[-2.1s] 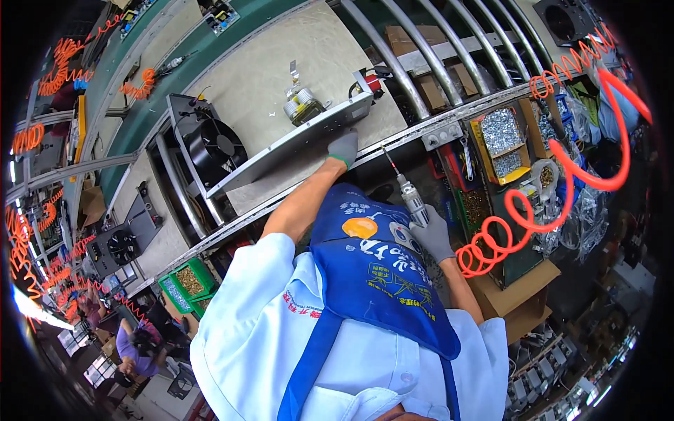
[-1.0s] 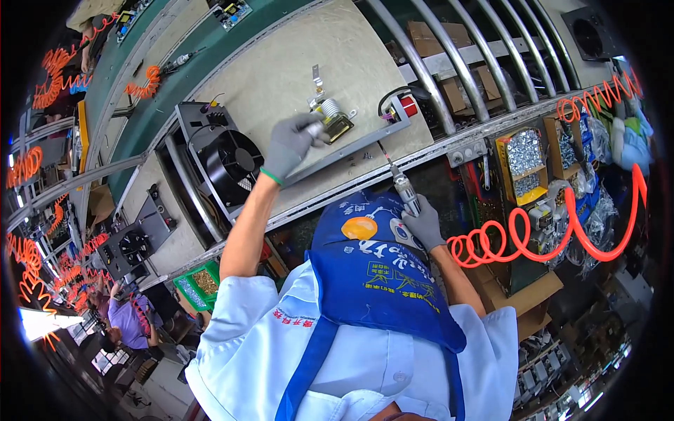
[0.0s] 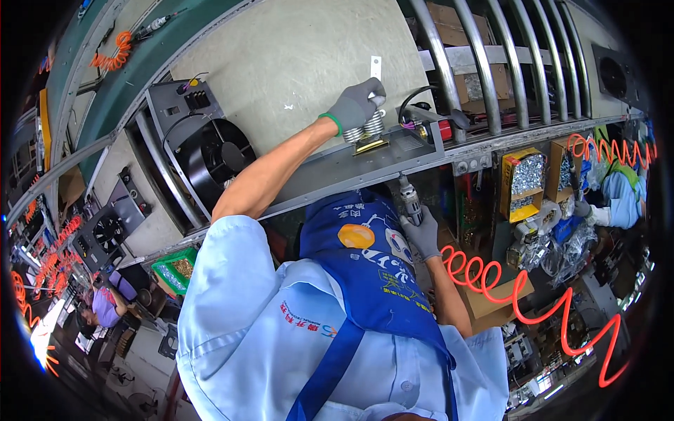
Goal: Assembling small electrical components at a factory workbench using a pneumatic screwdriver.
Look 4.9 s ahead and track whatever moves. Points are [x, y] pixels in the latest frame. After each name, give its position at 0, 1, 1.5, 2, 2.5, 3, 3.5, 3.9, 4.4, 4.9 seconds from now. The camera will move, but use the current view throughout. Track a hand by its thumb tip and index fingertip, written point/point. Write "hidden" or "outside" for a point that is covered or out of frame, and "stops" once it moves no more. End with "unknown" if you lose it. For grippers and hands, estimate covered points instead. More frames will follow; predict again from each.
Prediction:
silver coil component with bracket: [364, 128] [371, 128] [374, 126] [361, 113] [360, 118] [360, 118] [371, 128] [365, 122] [371, 128] [378, 128]
left hand: [383, 100]/[380, 96] [383, 100]/[382, 96] [383, 104]/[383, 100] [384, 135]/[381, 133] [387, 138]/[381, 137] [377, 142]/[375, 142] [380, 115]/[370, 112] [393, 94]/[374, 99] [389, 91]/[371, 92] [382, 91]/[372, 87]
right hand: [405, 219]/[413, 213] [398, 206]/[410, 200] [395, 208]/[406, 207] [396, 213]/[406, 212] [394, 215]/[402, 215] [394, 212]/[402, 214] stops

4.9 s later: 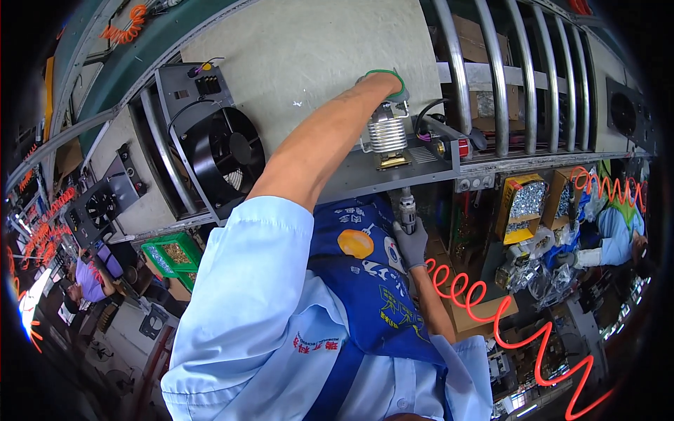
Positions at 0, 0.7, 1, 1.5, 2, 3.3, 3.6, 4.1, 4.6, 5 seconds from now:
silver pneumatic screwdriver: [406, 209] [408, 206] [410, 215] [414, 237] [404, 246] [396, 222] [396, 219] [397, 228] [401, 228] [394, 224]
left hand: [398, 99]/[388, 93] [411, 96]/[385, 91] [408, 186]/[403, 171] [355, 157]/[351, 148] [390, 190]/[394, 192] [369, 199]/[370, 190] [360, 188]/[370, 178] [382, 160]/[386, 154] [375, 164]/[388, 158] [370, 161]/[388, 156]
right hand: [397, 223]/[406, 225] [398, 222]/[407, 222] [399, 231]/[408, 231] [403, 253]/[412, 250] [396, 267]/[406, 261] [386, 244]/[397, 238] [384, 243]/[396, 239] [384, 246]/[397, 246] [389, 244]/[401, 243] [383, 242]/[393, 244]

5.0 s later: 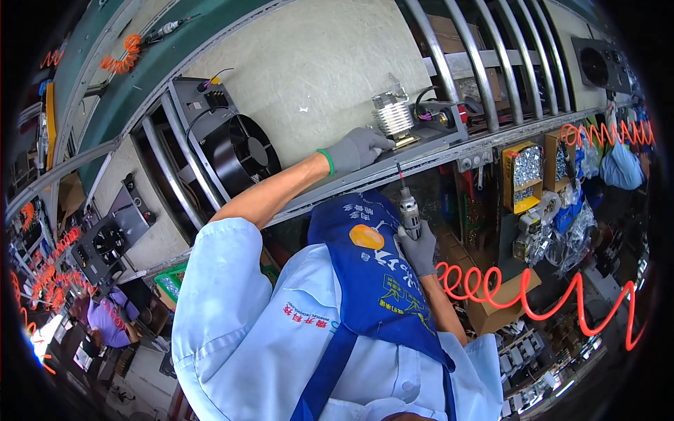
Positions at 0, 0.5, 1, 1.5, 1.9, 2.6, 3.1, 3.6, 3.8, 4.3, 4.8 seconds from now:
silver pneumatic screwdriver: [409, 210] [403, 202] [406, 206] [420, 223] [421, 230] [419, 228] [416, 206] [406, 198] [404, 196] [400, 196] [406, 197]
left hand: [377, 150]/[392, 144] [377, 146]/[384, 139] [383, 148]/[378, 136] [365, 159]/[363, 152] [402, 168]/[404, 173] [395, 169]/[398, 173] [379, 148]/[374, 141] [381, 186]/[383, 177] [365, 158]/[369, 146] [374, 139]/[368, 144] [382, 144]/[379, 145]
right hand: [402, 229]/[411, 230] [396, 221]/[407, 220] [400, 227]/[409, 223] [414, 244]/[422, 241] [415, 252]/[424, 247] [416, 250]/[426, 244] [412, 228]/[421, 224] [402, 218]/[412, 213] stops

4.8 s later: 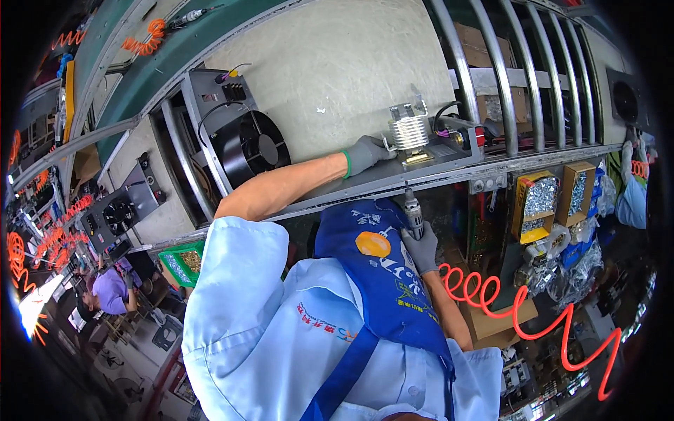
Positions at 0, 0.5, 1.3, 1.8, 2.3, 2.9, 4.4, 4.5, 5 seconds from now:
silver pneumatic screwdriver: [413, 212] [413, 213] [407, 208] [411, 213] [432, 233] [434, 244] [434, 216] stops
left hand: [395, 155]/[393, 155] [391, 158]/[389, 158] [375, 145]/[371, 148] [372, 137]/[367, 131] [379, 160]/[379, 156] [418, 174]/[419, 181] [417, 127]/[417, 123] [422, 132]/[415, 127] [414, 127]/[409, 122]
right hand: [405, 231]/[415, 229] [404, 230]/[414, 230] [400, 226]/[412, 223] [403, 230]/[413, 225] [423, 252]/[432, 248] [426, 262]/[436, 255] [423, 236]/[431, 229] stops

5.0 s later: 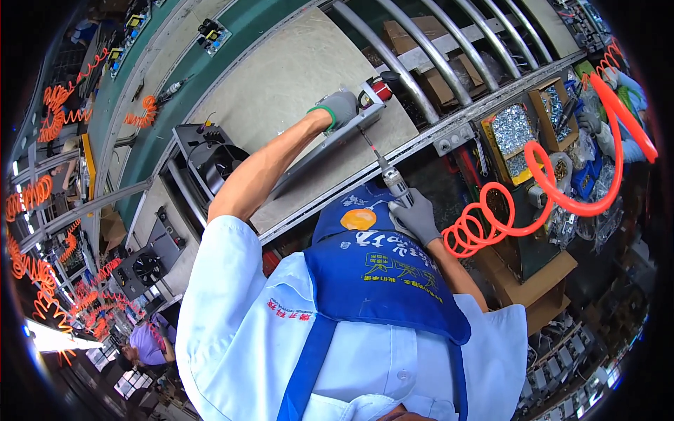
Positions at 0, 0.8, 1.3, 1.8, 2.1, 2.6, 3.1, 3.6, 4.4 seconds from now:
silver pneumatic screwdriver: [395, 182] [391, 181] [443, 193] [448, 140] [448, 151] [448, 151] hidden hidden hidden
left hand: [351, 114]/[349, 113] [363, 114]/[349, 125] [334, 142]/[322, 146] [319, 147]/[302, 146] [311, 134]/[292, 135] [313, 124]/[298, 124] [327, 123]/[309, 104] [496, 281]/[508, 277] [515, 315]/[516, 304]
right hand: [393, 205]/[402, 199] [392, 204]/[400, 198] [448, 200]/[457, 198] [443, 146]/[442, 143] [426, 190]/[430, 187] [389, 297]/[388, 296] [377, 298]/[376, 296] [408, 298]/[406, 294] [383, 295]/[380, 291]

